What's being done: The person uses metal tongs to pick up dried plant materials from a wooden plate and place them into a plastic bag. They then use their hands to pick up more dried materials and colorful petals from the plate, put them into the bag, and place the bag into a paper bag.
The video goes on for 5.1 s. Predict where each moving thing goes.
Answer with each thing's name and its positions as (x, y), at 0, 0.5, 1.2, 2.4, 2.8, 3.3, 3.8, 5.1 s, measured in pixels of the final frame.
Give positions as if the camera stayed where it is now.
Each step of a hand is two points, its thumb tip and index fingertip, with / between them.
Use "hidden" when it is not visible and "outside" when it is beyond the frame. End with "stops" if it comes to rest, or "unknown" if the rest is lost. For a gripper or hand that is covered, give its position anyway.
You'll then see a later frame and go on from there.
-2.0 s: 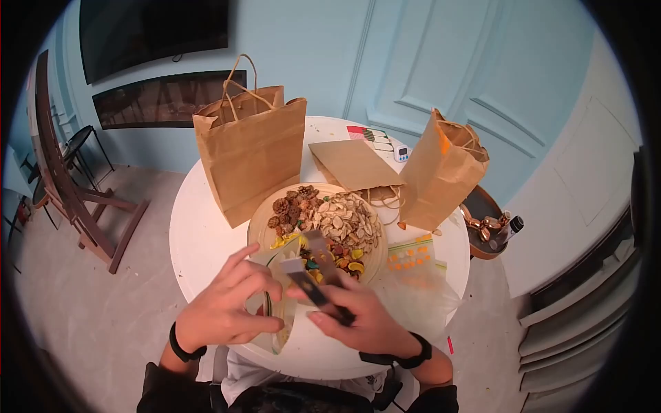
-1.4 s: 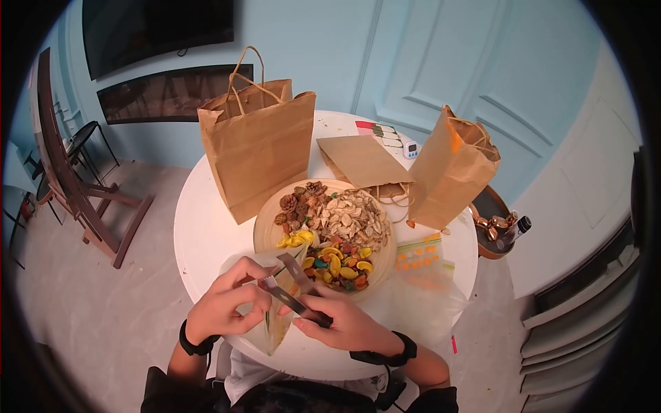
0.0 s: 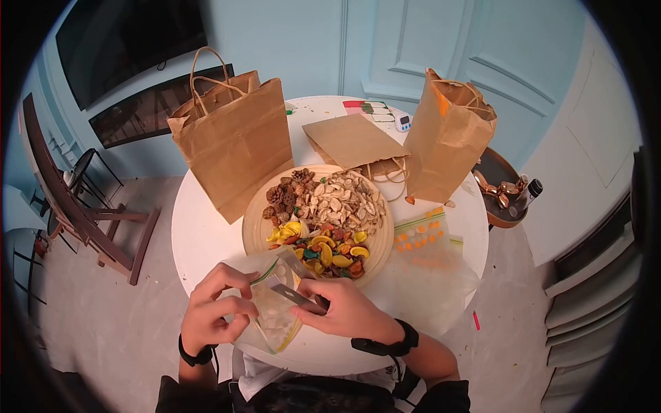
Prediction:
metal tongs: (302, 291) (308, 278) (338, 226) (314, 252) (323, 324) (329, 352) hidden (352, 143)
clear zip bag: (271, 303) (274, 297) (234, 247) (249, 145) (237, 147) (256, 134) (315, 97) (333, 131)
round wooden plate of dried plants: (318, 227) (318, 227) (318, 227) (318, 227) (317, 232) (320, 245) (326, 232) (305, 174)
left hand: (243, 314)/(254, 313) (276, 352)/(284, 292) (218, 273)/(181, 210) (232, 127)/(216, 98) (223, 128)/(198, 107) (242, 119)/(229, 98) (301, 93)/(295, 86) (309, 136)/(326, 126)
right hand: (292, 311)/(301, 299) (297, 307)/(295, 291) (314, 261)/(318, 222) (339, 280)/(349, 265) (336, 328)/(340, 319) (329, 353)/(337, 341) (341, 344)/(343, 326) (355, 155)/(360, 142)

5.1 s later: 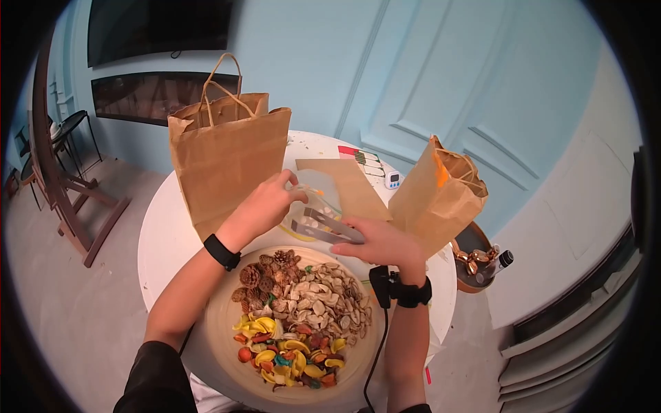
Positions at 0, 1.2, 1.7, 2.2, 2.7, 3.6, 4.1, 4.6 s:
metal tongs: (330, 229) (308, 257) (313, 246) (317, 244) (305, 252) (320, 224) (324, 209) (333, 220)
clear zip bag: (312, 205) (294, 214) (293, 211) (292, 210) (290, 209) (290, 208) (294, 207) (299, 212)
small dark pine cone: hidden (270, 256) (268, 244) (267, 224) stops
left hand: (285, 204)/(306, 198) (251, 229)/(272, 209) (252, 230)/(271, 208) (252, 232)/(271, 209) (250, 230)/(268, 210) (245, 222)/(250, 216) (248, 216)/(248, 212) (246, 231)/(255, 226)
right hand: (332, 248)/(339, 226) (309, 273)/(330, 258) (314, 261)/(329, 249) (315, 260)/(334, 246) (302, 267)/(321, 255) (319, 237)/(337, 232) (321, 231)/(344, 227) (341, 241)/(352, 222)

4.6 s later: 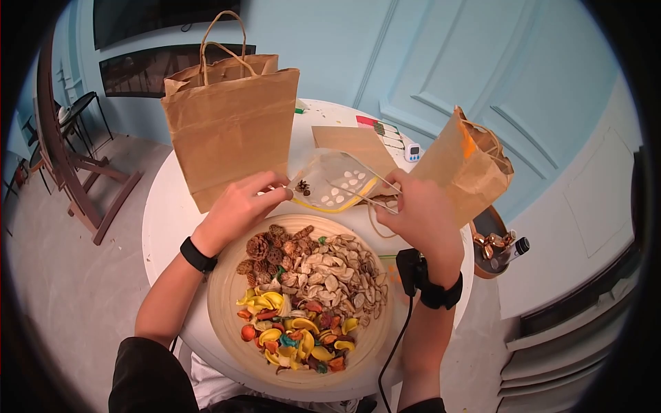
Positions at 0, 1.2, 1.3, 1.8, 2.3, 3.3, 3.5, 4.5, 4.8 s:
metal tongs: (370, 188) (368, 203) (360, 209) (342, 215) (358, 202) (345, 205) (341, 206) (336, 215) (342, 206)
clear zip bag: (333, 180) (329, 179) (330, 179) (324, 181) stops
left hand: (276, 203)/(285, 197) (274, 195)/(277, 190) (274, 194)/(276, 189) (276, 191)/(275, 187) (274, 191)/(273, 185) stops
right hand: (378, 211)/(390, 190) (372, 221)/(388, 205) (368, 226)/(383, 209) (360, 235)/(358, 207) (374, 215)/(377, 183) (336, 211)/(348, 184) (332, 210)/(345, 183) (320, 229)/(343, 218) (323, 217)/(341, 209)

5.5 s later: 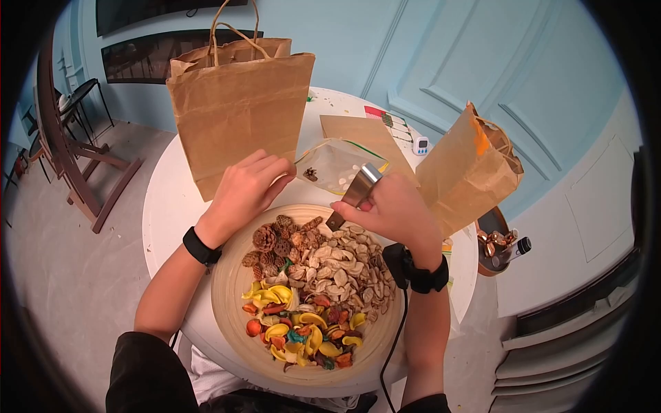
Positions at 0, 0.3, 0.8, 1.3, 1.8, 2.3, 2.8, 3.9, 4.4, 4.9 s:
metal tongs: (354, 195) (358, 194) (384, 177) (380, 174) (358, 185) (351, 183) (350, 182) (347, 183) (353, 181) (396, 169)
slender brown dried cone: (312, 223) (312, 223) (312, 223) (312, 223) (312, 223) (312, 223) (312, 223) (305, 231) (307, 229) (324, 206)
right hand: (337, 210)/(362, 213) (337, 207)/(365, 211) (360, 178)/(375, 181) (354, 177)/(373, 183) (335, 191)/(352, 191) (331, 187)/(355, 199) (331, 187)/(354, 198) (330, 187)/(347, 191) (335, 181)/(351, 191) (375, 161)/(379, 167)

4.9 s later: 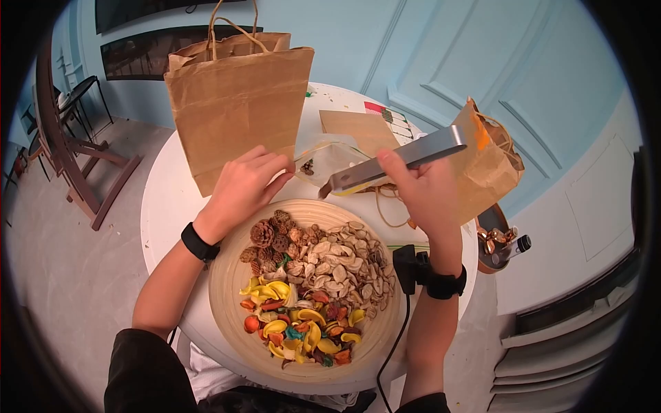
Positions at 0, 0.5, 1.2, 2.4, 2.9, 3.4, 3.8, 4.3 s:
metal tongs: (398, 160) (396, 157) (332, 188) (340, 183) (339, 184) (337, 186) (348, 181) (401, 155)
slender brown dried cone: (325, 190) (331, 175) hidden hidden hidden hidden hidden hidden
small orange-brown dried piece: hidden hidden hidden (302, 231) (302, 231) (299, 233) (301, 229) (337, 175)
right hand: (377, 152)/(381, 159) (372, 151)/(381, 165) (314, 202)/(333, 198) (326, 184)/(332, 189) (324, 185)/(330, 190) (324, 186)/(331, 193) (335, 179)/(342, 190) (387, 147)/(389, 156)

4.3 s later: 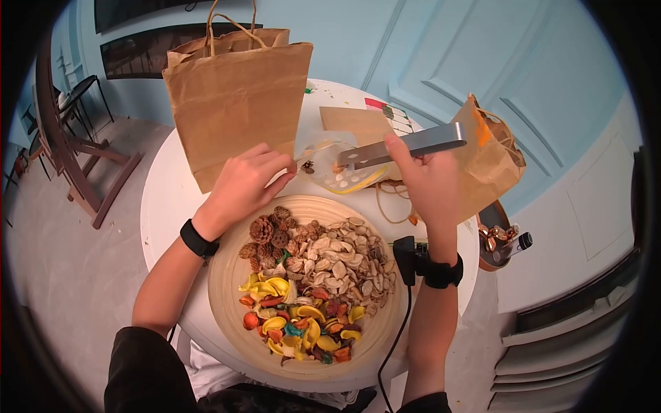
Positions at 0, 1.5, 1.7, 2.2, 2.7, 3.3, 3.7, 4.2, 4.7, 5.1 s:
metal tongs: (402, 148) (360, 176) (411, 156) (419, 149) (386, 155) (365, 167) (353, 172) (330, 185) (330, 186) (369, 173)
clear zip bag: hidden (330, 159) (341, 150) (356, 172) (341, 173) (322, 168) (313, 167) (354, 160) (357, 159) (333, 170)
large round brown pine cone: (261, 229) (286, 200) (336, 167) (355, 160) (356, 178) hidden hidden hidden hidden hidden
small brown dried pod: hidden hidden hidden hidden hidden hidden hidden hidden (319, 223) (340, 212)
right hand: (387, 139)/(390, 149) (337, 179)/(349, 180) (392, 149)/(394, 153) (403, 143)/(406, 159) (370, 163)/(395, 183) (346, 183)/(376, 193) (331, 196)/(357, 197) (315, 201)/(355, 212) (316, 200)/(350, 208) (350, 189)/(370, 192)

